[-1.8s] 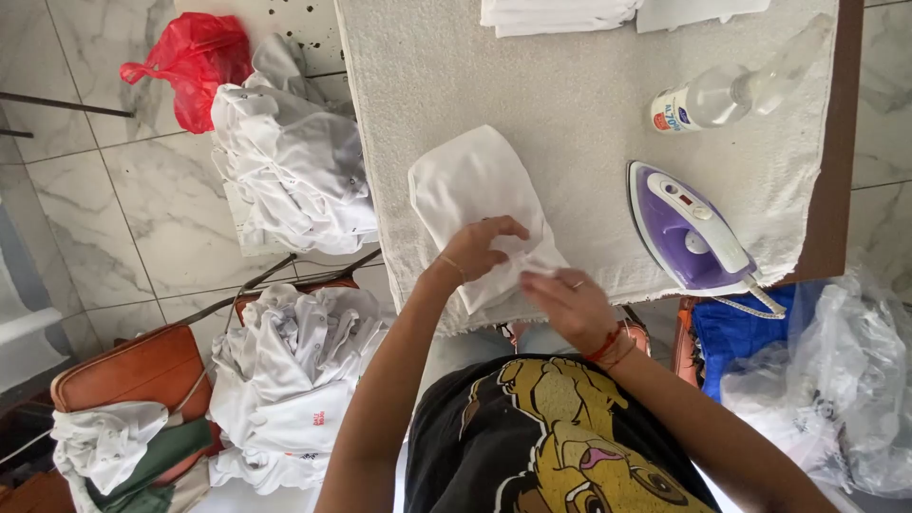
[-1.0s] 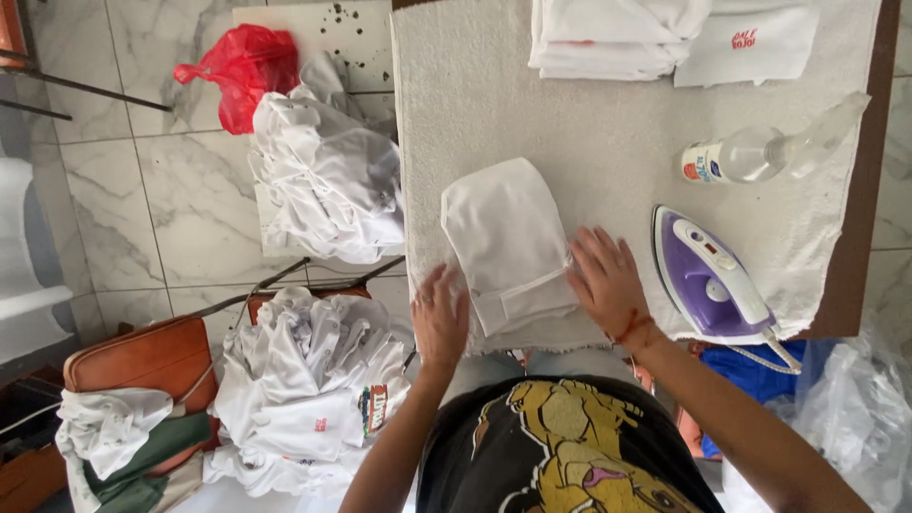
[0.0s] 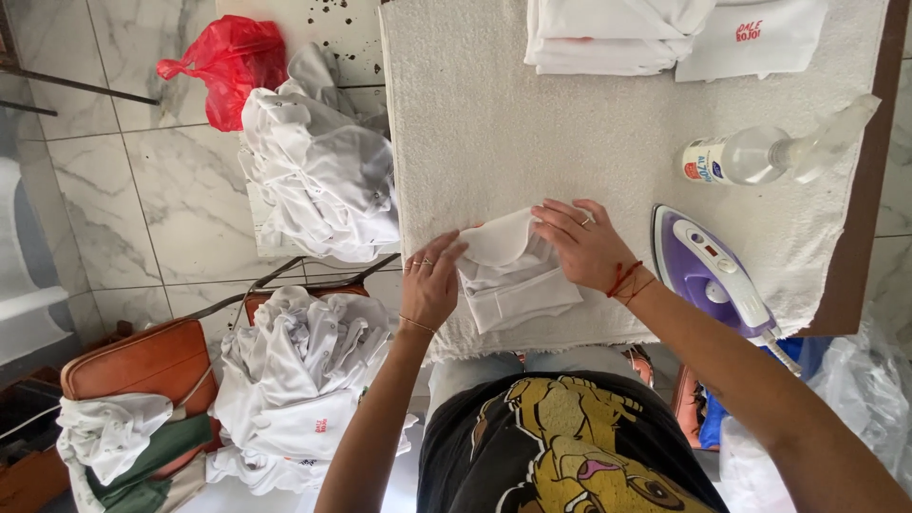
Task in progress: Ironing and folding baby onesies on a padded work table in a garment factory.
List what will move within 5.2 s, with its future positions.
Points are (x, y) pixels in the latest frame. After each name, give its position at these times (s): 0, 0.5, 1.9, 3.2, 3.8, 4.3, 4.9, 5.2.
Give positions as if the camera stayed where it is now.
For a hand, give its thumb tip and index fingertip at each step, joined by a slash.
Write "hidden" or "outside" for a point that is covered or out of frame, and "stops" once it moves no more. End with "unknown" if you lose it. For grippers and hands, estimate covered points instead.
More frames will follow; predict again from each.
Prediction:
white baby onesie: (513, 268) (512, 267) (498, 247) (462, 105) (446, 50) stops
white baby onesie with colorful print: hidden hidden hidden hidden (334, 154) (309, 156) (285, 154) (467, 220)
left hand: (451, 260)/(468, 244) (478, 268)/(458, 232) (458, 235)/(455, 222) (404, 76)/(400, 104) (346, 194)/(336, 204) (289, 199)/(285, 204) (301, 192)/(294, 143) (476, 313)/(476, 324)
right hand: (561, 231)/(534, 226) (560, 268)/(545, 268) (527, 228)/(531, 210) (507, 91)/(536, 88) (490, 209)/(501, 178) (482, 245)/(477, 231) (485, 265)/(471, 256) (507, 260)/(452, 251)

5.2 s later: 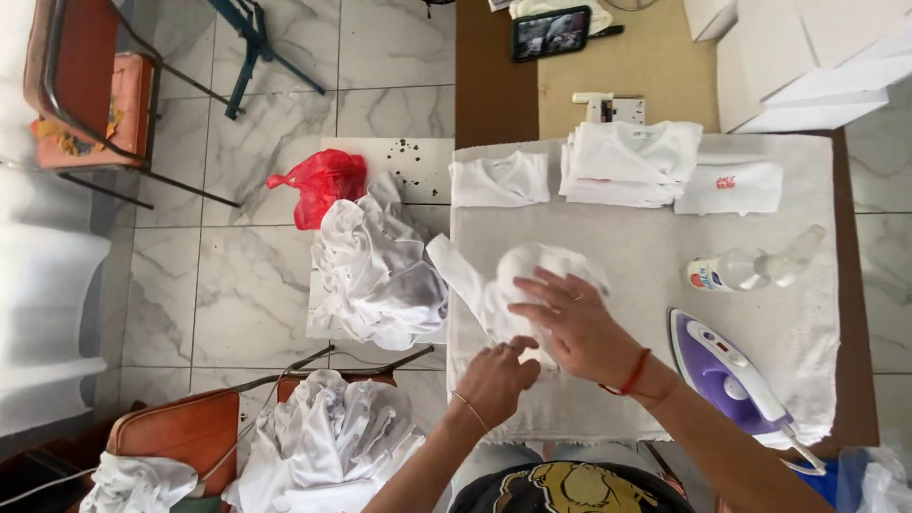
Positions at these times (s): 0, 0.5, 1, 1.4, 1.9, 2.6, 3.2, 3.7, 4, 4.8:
white baby onesie with colorful print: (520, 292) (541, 325) (555, 354) (575, 364) (570, 349) (554, 393) (602, 406) (544, 315) (543, 326) (538, 331)
left hand: (522, 372)/(522, 382) (530, 394)/(519, 377) (518, 403)/(509, 403) (530, 391)/(513, 378) (560, 387)/(543, 391) (522, 413)/(542, 375) (516, 407)/(499, 379) (504, 323)/(514, 322) (512, 344)/(514, 352) (577, 429)/(573, 419)
right hand: (552, 324)/(511, 311) (564, 368)/(554, 354) (576, 393)/(596, 372) (624, 371)/(645, 365) (597, 335)/(624, 310) (581, 383)/(590, 371) (716, 405)/(719, 409) (610, 328)/(611, 321) (594, 375)/(595, 360) (630, 376)/(618, 366)

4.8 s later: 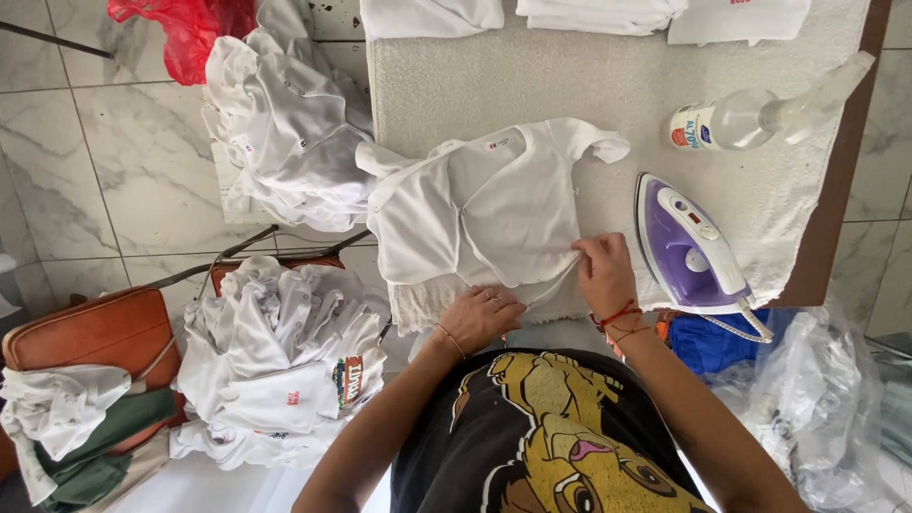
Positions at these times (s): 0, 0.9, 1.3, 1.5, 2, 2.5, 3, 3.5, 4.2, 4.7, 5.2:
white baby onesie with colorful print: (487, 211) (490, 212) (484, 206) (479, 202) (473, 209) (477, 204) (475, 206) (477, 201) (475, 200) (467, 205) (483, 206)
purple and white iron: (688, 245) (648, 246) (539, 201) (530, 202) (521, 237) (504, 223) (502, 236) (532, 205) (527, 230) (535, 226) (704, 252)
left hand: (525, 318)/(521, 307) (535, 146)/(515, 146) (503, 131)/(509, 128) (456, 154)/(468, 152) (403, 241)/(396, 228) (402, 237)/(380, 214) (404, 237)/(381, 215) (403, 236)/(381, 214) (401, 240)/(380, 216) (373, 240)/(374, 239) (569, 285)/(583, 244)
right hand: (587, 257)/(576, 247) (661, 247)/(681, 211) (542, 197)/(564, 172) (534, 196)/(553, 168) (518, 233)/(535, 198) (499, 219)/(518, 185) (497, 228)/(518, 197) (537, 191)/(558, 167) (531, 221)/(546, 190) (524, 217)/(538, 181) (718, 243)/(734, 213)

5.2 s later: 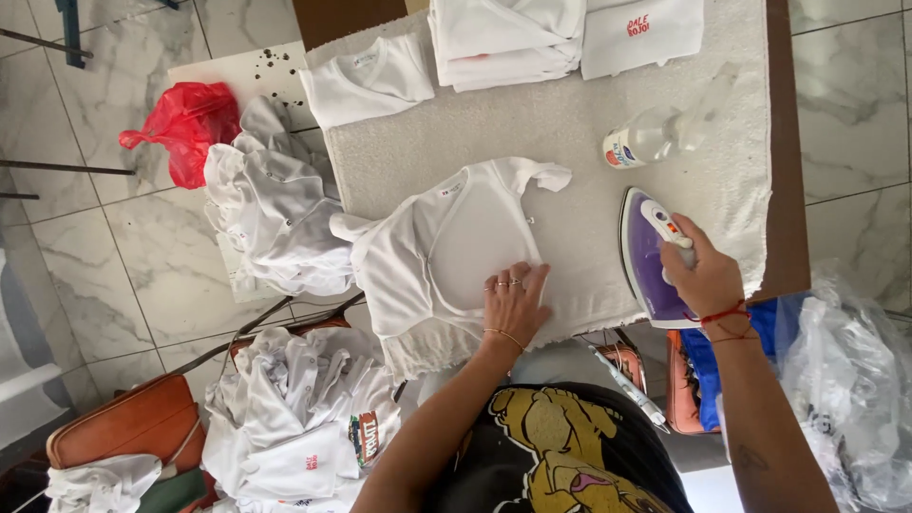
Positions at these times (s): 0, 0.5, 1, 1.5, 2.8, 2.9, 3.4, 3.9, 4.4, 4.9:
white baby onesie with colorful print: (449, 249) (445, 262) (442, 263) (440, 266) (432, 270) (434, 274) (439, 266) (419, 274) (400, 199) (410, 251)
purple and white iron: (660, 256) (671, 241) (671, 241) (599, 228) (540, 189) (546, 197) (665, 248) (648, 264) stops
left hand: (542, 309)/(544, 268) (490, 347)/(500, 315) (545, 248)/(542, 197) (502, 236)/(513, 193) (493, 251)/(483, 199) (492, 250)/(483, 201) (371, 279)/(355, 267) (348, 291)/(347, 292) (324, 306)/(312, 323) (457, 326)/(438, 351)
right hand: (661, 247)/(672, 217) (562, 211)/(555, 196) (641, 235)/(648, 220) (585, 233)/(591, 198) (525, 172)/(549, 151) (532, 183)/(555, 161) (664, 232)/(703, 211) (434, 242)/(414, 236) (446, 116)/(472, 115) (479, 244)/(476, 232)

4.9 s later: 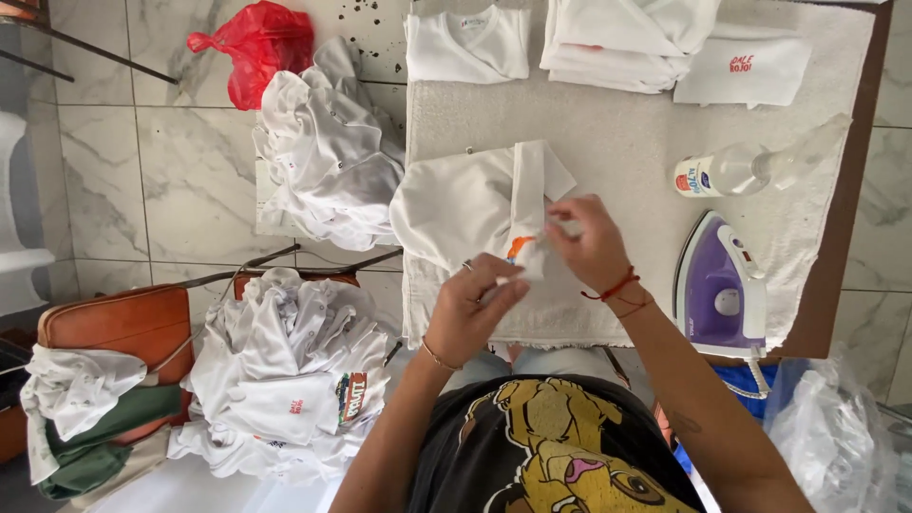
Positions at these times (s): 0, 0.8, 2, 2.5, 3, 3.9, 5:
white baby onesie with colorful print: (482, 211) (622, 284) (511, 199) (511, 199) (511, 199) (512, 201) (501, 190)
purple and white iron: (720, 285) (720, 285) (720, 285) (720, 285) (720, 285) (705, 284) (564, 268)
clear plastic spray bottle: (741, 168) (741, 168) (741, 165) (680, 372) (646, 343) (708, 147) (708, 147)
left hand: (529, 288)/(500, 309) (588, 248)/(573, 222) (559, 300)/(559, 305) (548, 332)/(545, 337) (467, 312)/(469, 308) (575, 307)/(578, 308) (477, 241)/(459, 247)
right hand: (547, 223)/(548, 210) (719, 298)/(716, 301) (745, 131)/(805, 115) (644, 343)/(647, 316) (626, 323)/(623, 305) (702, 271)/(734, 256) (564, 287)/(558, 253)

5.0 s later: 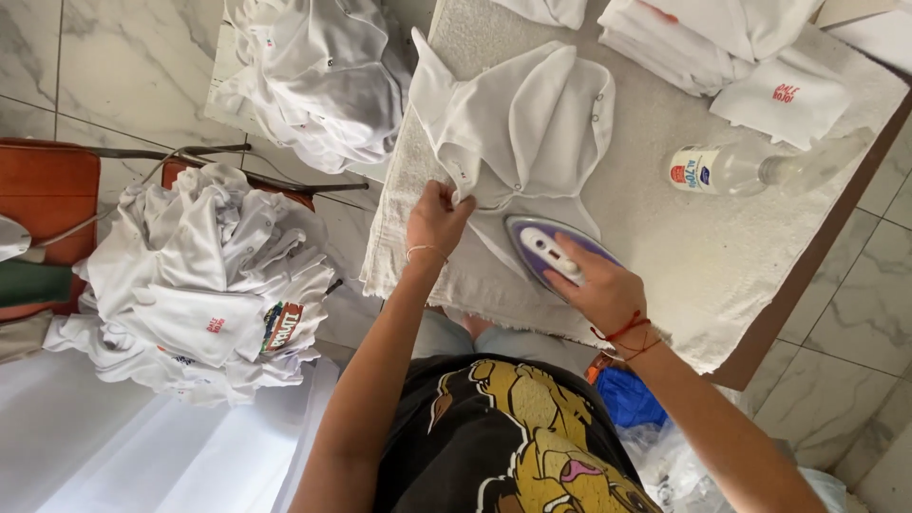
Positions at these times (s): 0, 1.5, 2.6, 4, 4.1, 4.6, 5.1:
purple and white iron: (559, 256) (555, 231) (562, 259) (561, 249) (528, 237) (625, 267) (706, 285)
left hand: (476, 202)/(453, 204) (530, 300)/(527, 301) (462, 272)/(460, 278) (439, 205)/(436, 183) (439, 204)/(434, 185) (447, 200)/(433, 191) (532, 295)/(541, 282)
right hand: (553, 276)/(559, 239) (541, 252)/(539, 212) (549, 270)/(558, 235) (547, 269)/(551, 227) (513, 257)/(512, 216) (608, 271)/(628, 238) (660, 277)/(701, 258)

